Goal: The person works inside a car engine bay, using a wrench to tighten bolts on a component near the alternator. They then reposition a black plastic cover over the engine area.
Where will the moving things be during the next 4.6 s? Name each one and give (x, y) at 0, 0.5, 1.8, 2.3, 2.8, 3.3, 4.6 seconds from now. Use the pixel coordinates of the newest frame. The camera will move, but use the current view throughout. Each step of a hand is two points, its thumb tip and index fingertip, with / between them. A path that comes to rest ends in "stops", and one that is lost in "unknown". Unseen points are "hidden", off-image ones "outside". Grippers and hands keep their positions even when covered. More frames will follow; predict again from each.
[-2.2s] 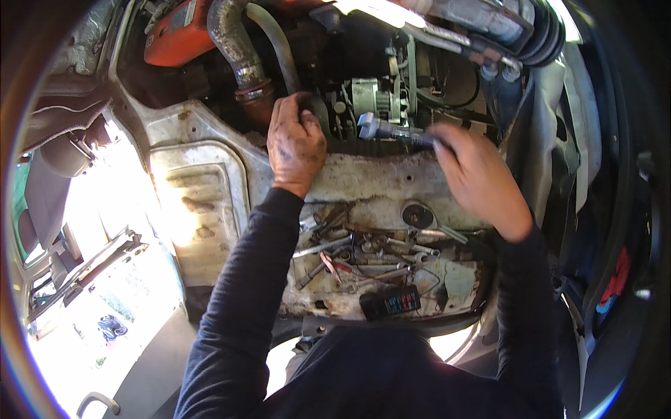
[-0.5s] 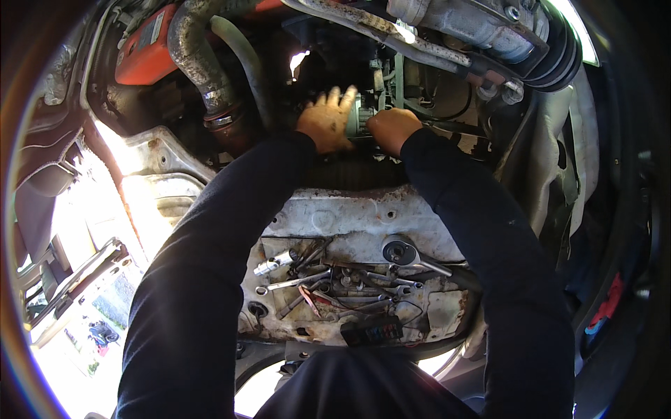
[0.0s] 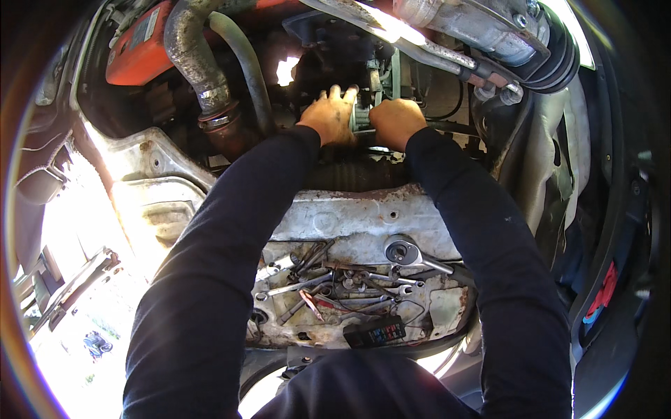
silver combination wrench: (366, 131) (367, 120) (353, 125) (353, 124) (353, 124) (344, 125) (351, 118)
left hand: (352, 138)/(352, 89) (352, 133)/(348, 89) (333, 144)/(303, 112) (331, 142)/(303, 115) (332, 143)/(302, 115) (329, 150)/(298, 116) (443, 230)/(441, 205)
right hand: (383, 132)/(382, 128) (385, 119)/(387, 112) (368, 92)/(372, 110) (372, 77)/(372, 99) (369, 75)/(368, 96) (358, 82)/(362, 103) (367, 106)/(380, 99)

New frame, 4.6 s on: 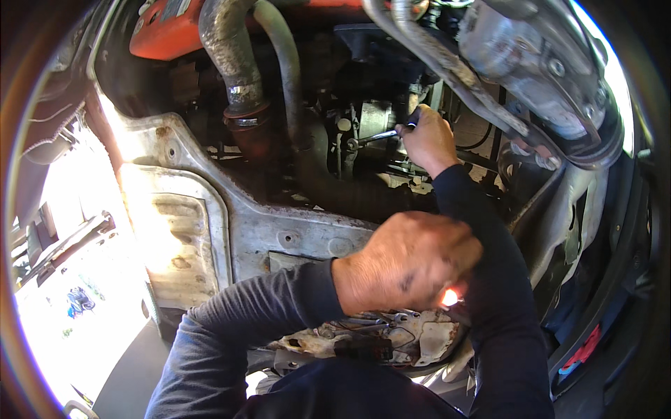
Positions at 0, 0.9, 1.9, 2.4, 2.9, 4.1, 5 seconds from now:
silver combination wrench: (380, 136) hidden (391, 133) (380, 163) hidden hidden hidden
left hand: (452, 277)/(457, 255) (553, 202)/(540, 158) (521, 193)/(521, 178) (527, 203)/(521, 186) (511, 176)/(497, 130) (494, 244)/(507, 214) (494, 234)/(517, 210)
right hand: (399, 128)/(412, 123) (320, 129)/(325, 120) (413, 144)/(405, 136) (391, 171)/(392, 177) (358, 121)/(353, 114) (388, 177)/(385, 171) (343, 188)/(339, 177)

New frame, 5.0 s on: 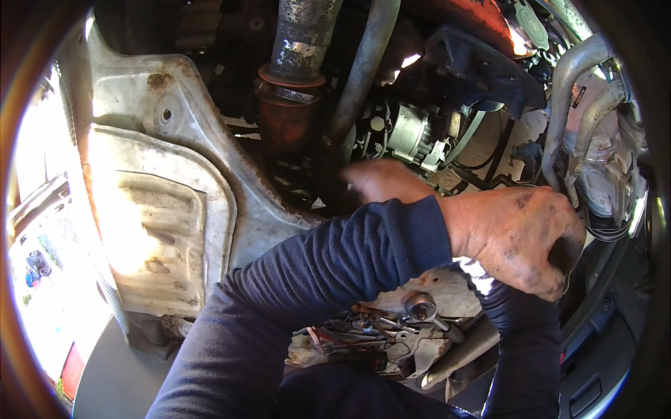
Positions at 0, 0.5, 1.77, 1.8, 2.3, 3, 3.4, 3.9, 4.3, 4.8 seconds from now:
left hand: (541, 290)/(554, 268) (557, 271)/(562, 247) (531, 274)/(540, 258) (529, 273)/(539, 258) (525, 273)/(533, 257) (521, 274)/(532, 263) (527, 285)/(539, 264) (527, 277)/(541, 264) (518, 275)/(529, 273) (522, 277)/(536, 265)
right hand: (360, 192)/(356, 179) (469, 212)/(463, 203) (392, 151)/(390, 142) (391, 152)/(388, 144) (384, 152)/(382, 140) (388, 155)/(388, 142) (390, 157)/(388, 146) (379, 154)/(376, 141) (384, 155)/(376, 140) (377, 155)/(373, 142)

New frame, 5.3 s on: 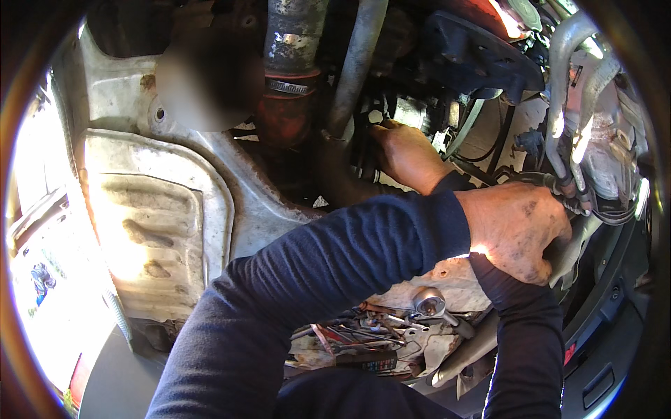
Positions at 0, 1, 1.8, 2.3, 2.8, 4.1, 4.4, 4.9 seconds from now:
left hand: (533, 267)/(542, 254) (501, 200)/(488, 178) (497, 202)/(488, 179) (550, 280)/(551, 240) (556, 273)/(551, 230) (540, 239)/(543, 216) (533, 245)/(537, 221) (527, 249)/(533, 230)
right hand: (379, 149)/(375, 136) (424, 344)/(431, 328) (466, 307)/(474, 301) (414, 156)/(403, 141) (388, 156)/(372, 145) (389, 154)/(378, 147) (388, 147)/(375, 142) (386, 156)/(375, 145)

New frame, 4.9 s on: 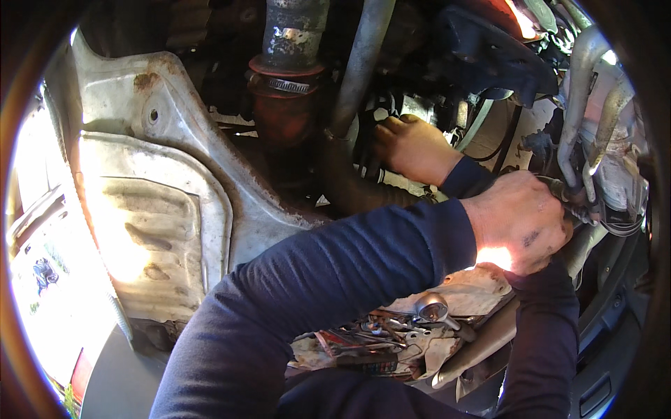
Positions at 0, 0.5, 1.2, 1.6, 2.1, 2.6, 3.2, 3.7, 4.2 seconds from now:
left hand: (533, 257)/(539, 237) (534, 247)/(534, 233) (540, 252)/(547, 228) (549, 245)/(554, 225) (547, 240)/(550, 220) (541, 245)/(541, 229) (539, 246)/(544, 227) (548, 252)/(539, 223) (453, 202)/(453, 179)
right hand: (391, 155)/(380, 144) (396, 169)/(381, 162) (372, 136)/(381, 140) (365, 131)/(378, 142) (381, 165)/(382, 164) (397, 166)/(391, 158) (382, 159)/(378, 153) (430, 185)/(420, 164) (474, 330)/(481, 321)

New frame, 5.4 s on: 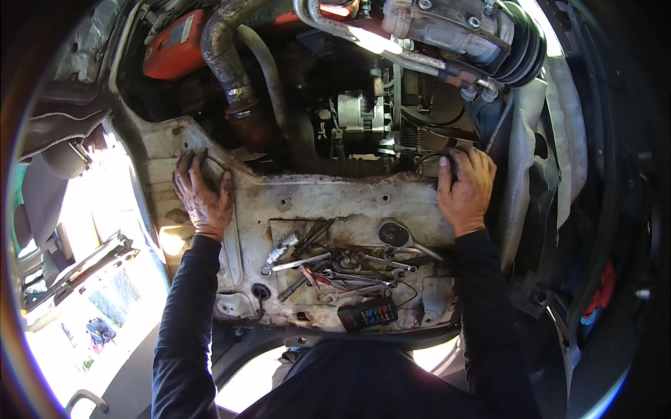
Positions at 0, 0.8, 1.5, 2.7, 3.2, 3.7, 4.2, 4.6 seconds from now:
black ribbed work light panel: hidden outside outside (149, 46) (193, 52) (192, 104) (215, 90) (212, 88)
left hand: (228, 172)/(202, 151) (233, 142)/(196, 113) unknown
right hand: (444, 162)/(452, 154) (553, 136)/(557, 131) outside outside outside/(174, 6) (159, 57)/(177, 6) (390, 140)/(392, 115) (407, 180)/(413, 163)

